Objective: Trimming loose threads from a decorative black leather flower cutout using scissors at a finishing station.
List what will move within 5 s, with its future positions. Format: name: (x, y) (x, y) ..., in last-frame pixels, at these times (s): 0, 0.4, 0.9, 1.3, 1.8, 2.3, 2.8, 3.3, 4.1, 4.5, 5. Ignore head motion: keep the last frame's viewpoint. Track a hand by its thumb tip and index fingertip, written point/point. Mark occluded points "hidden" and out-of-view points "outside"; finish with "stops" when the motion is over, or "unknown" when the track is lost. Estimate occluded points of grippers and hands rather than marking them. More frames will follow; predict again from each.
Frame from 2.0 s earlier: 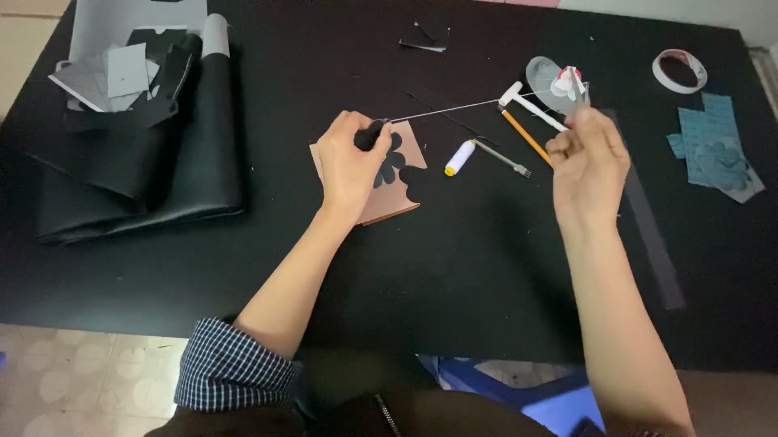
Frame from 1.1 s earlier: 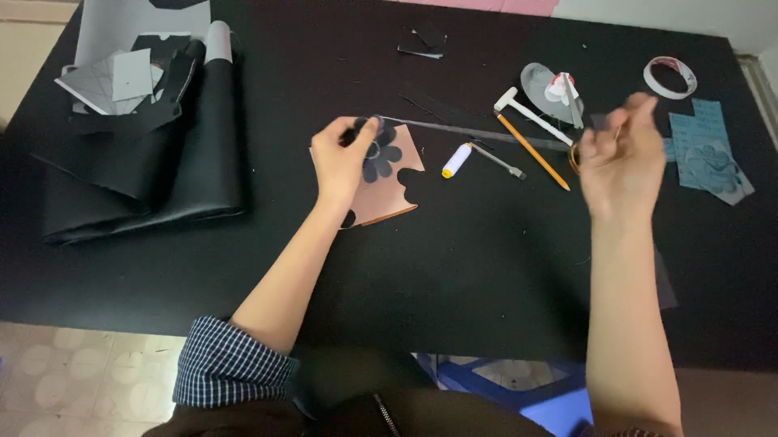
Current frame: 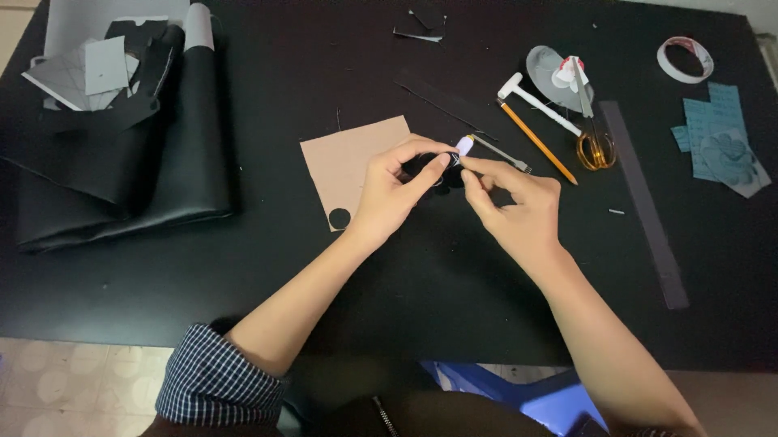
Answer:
black leather flower cutout: (438, 171) (438, 171) (438, 174) (434, 175) (437, 177) (440, 180) (445, 183) (445, 184) (445, 181) (444, 180) (301, 112)
needle with white thread: (461, 164) (461, 164) (461, 166) (459, 165) (458, 167) (457, 167) (457, 167) (458, 166) (459, 166) (460, 164) (424, 145)
left hand: (448, 158)/(457, 151) (449, 157)/(456, 150) (452, 162)/(458, 152) (453, 164)/(459, 152) (448, 165)/(452, 157) (450, 174)/(455, 166) (452, 171)/(457, 159) (452, 163)/(451, 151) (452, 166)/(454, 156) (452, 165)/(454, 154) (310, 89)/(311, 86)
right hand: (466, 176)/(463, 161) (466, 174)/(460, 161) (466, 174)/(461, 162) (466, 174)/(460, 161) (465, 173)/(458, 163) (464, 173)/(458, 167) (467, 172)/(457, 161) (468, 170)/(460, 156) (458, 174)/(461, 168) (463, 174)/(462, 167) (558, 181)/(543, 168)

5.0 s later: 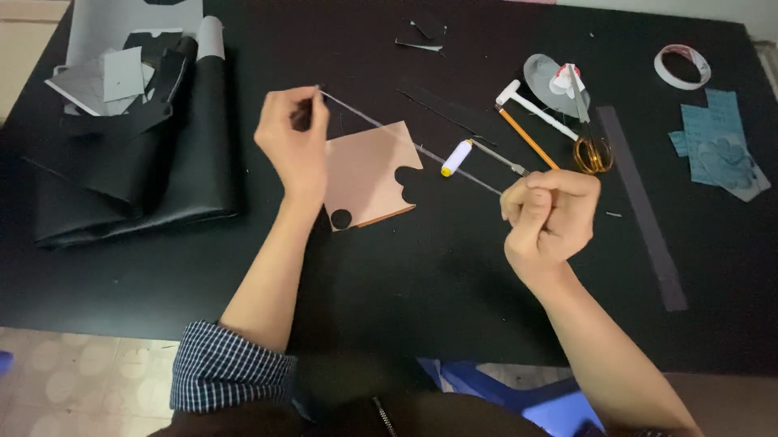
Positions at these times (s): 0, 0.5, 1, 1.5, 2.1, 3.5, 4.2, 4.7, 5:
black leather flower cutout: (304, 117) (403, 146) (300, 112) (444, 180) (448, 186) (446, 191) (439, 202) (419, 181) (420, 186)
needle with white thread: (419, 147) (436, 198) (405, 149) (448, 214) (454, 214) (457, 199) (474, 171) (487, 163) (505, 160)
left hand: (312, 94)/(313, 92) (403, 123)/(397, 107) (301, 87)/(299, 80) (444, 158)/(447, 147) (456, 168)/(458, 156) (454, 171)/(460, 167) (450, 175)/(455, 176) (426, 153)/(428, 148) (427, 160)/(430, 154)
right hand: (547, 181)/(533, 168) (490, 183)/(484, 176) (524, 212)/(523, 201) (461, 180)/(462, 171) (470, 180)/(460, 169) (480, 164)/(468, 156) (529, 133)/(517, 140) (581, 113)/(567, 116) (621, 111)/(609, 110)

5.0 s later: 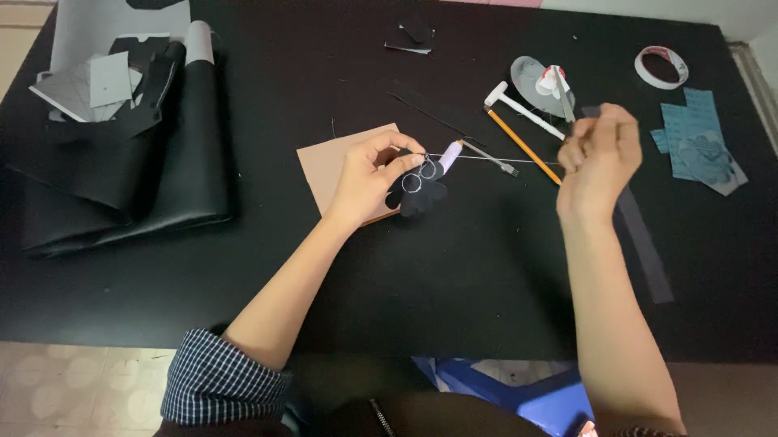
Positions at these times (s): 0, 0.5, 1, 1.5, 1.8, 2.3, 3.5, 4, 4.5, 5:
black leather flower cutout: (415, 186) (422, 190) (417, 183) (389, 159) (391, 157) (387, 168) (406, 179) (415, 203) stops
needle with white thread: (496, 159) (469, 189) (469, 167) (460, 132) (478, 150) (484, 173) (484, 173) (446, 178) (445, 181) (445, 184)
left hand: (420, 160)/(423, 154) (437, 169)/(434, 156) (428, 161)/(427, 148) (390, 131)/(390, 125) (386, 130)/(390, 128) (395, 136)/(396, 130) (418, 170)/(423, 171) (438, 183)/(442, 175) (437, 179)/(441, 171) (435, 184)/(438, 179)
right hand: (606, 110)/(595, 109) (485, 149)/(476, 132) (481, 150)/(475, 156) (517, 131)/(506, 134) (584, 108)/(575, 113) (615, 104)/(600, 87) (554, 109)/(554, 109) (453, 176)/(449, 170) (452, 176)/(447, 175) (451, 174)/(447, 180)

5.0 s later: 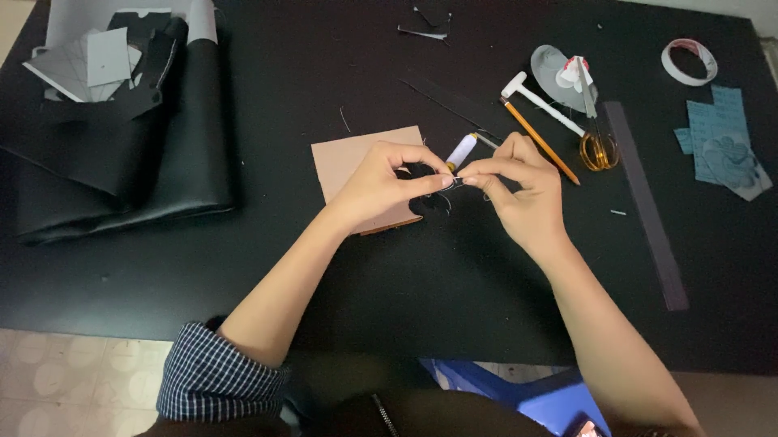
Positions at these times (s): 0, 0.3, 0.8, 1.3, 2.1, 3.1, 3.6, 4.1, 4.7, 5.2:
black leather flower cutout: (430, 195) (431, 207) (431, 192) (437, 197) (440, 205) (391, 149) (333, 128) (349, 126) (441, 174) (444, 177)
needle with white thread: (459, 181) (458, 190) (460, 182) (462, 181) (467, 189) (433, 138) (480, 82) (459, 117) (458, 191) (457, 199)
left hand: (450, 180)/(453, 176) (453, 192)/(456, 190) (452, 182)/(457, 174) (455, 183)/(460, 180) (455, 190)/(460, 184) (395, 116)/(394, 122) (332, 94)/(331, 112) (355, 93)/(357, 100) (457, 158)/(457, 148) (459, 160)/(459, 150)
right hand: (467, 171)/(463, 177) (461, 181)/(461, 185) (462, 180)/(460, 176) (461, 182)/(460, 182) (467, 174)/(460, 157) (456, 176)/(455, 187) (610, 106)/(606, 102) (630, 104)/(622, 110) (467, 176)/(462, 169) (475, 172)/(472, 164)

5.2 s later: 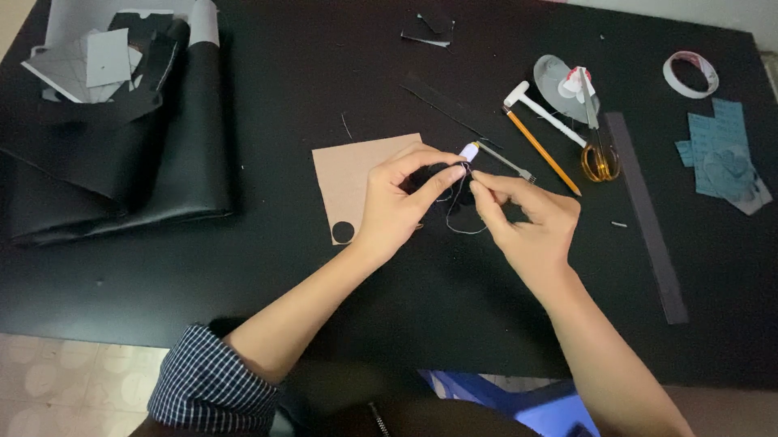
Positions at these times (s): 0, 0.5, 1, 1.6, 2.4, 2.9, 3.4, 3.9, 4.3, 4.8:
black leather flower cutout: (445, 188) (447, 193) (445, 192) (446, 190) (448, 198) (426, 173) (390, 142) (443, 208) (435, 200) (433, 183)
needle with white thread: (458, 210) (461, 211) (458, 211) (458, 216) (460, 216) (451, 168) (399, 131) (462, 196) (464, 171) (453, 176)
left hand: (460, 170)/(461, 161) (461, 174)/(467, 164) (462, 175)/(466, 164) (463, 174)/(471, 163) (463, 182)/(468, 176) (435, 151)/(441, 146) (395, 122)/(398, 114) (462, 189)/(466, 176) (448, 172)/(455, 163) (440, 153)/(445, 140)
right hand: (476, 183)/(474, 175) (478, 184)/(473, 174) (479, 184)/(472, 171) (480, 182)/(479, 152) (477, 180)/(473, 169) (505, 175)/(480, 145) (491, 219)/(471, 196) (473, 176)/(468, 180) (524, 147)/(516, 146) (476, 174)/(471, 178)

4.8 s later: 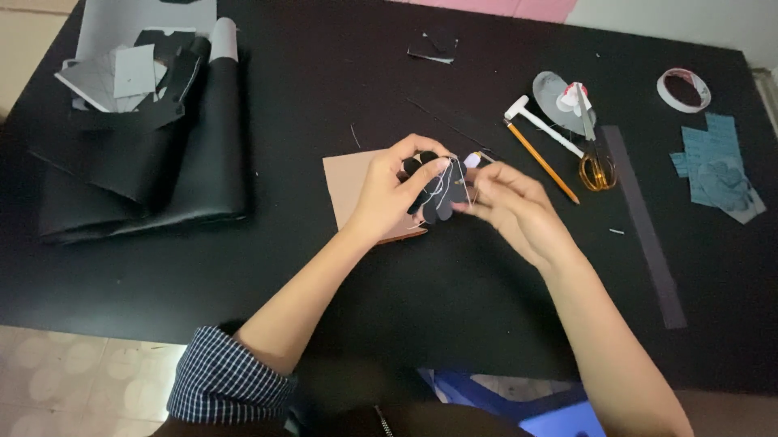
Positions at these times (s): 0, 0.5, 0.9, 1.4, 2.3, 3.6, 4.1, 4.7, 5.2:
black leather flower cutout: (438, 188) (480, 158) (485, 159) (485, 158) (439, 198) (461, 176) (457, 190) (441, 202) (427, 197)
needle with white thread: (457, 182) (466, 181) (471, 162) (469, 165) (451, 181) (472, 169) (467, 163) (456, 175) (505, 150)
left hand: (445, 160)/(450, 149) (445, 150)/(438, 146) (406, 129)/(440, 124) (407, 145)/(418, 139) (444, 180)/(450, 165) (443, 190)/(441, 184) (410, 137)/(427, 132) (439, 179)/(444, 168) (438, 175)/(445, 164)
right hand: (478, 180)/(474, 184) (493, 163)/(493, 163) (502, 165)/(500, 163) (500, 162)/(500, 162) (519, 158)/(521, 169) (477, 179)/(481, 183) (467, 191)/(473, 198) (479, 177)/(468, 187) (569, 133)/(552, 138)

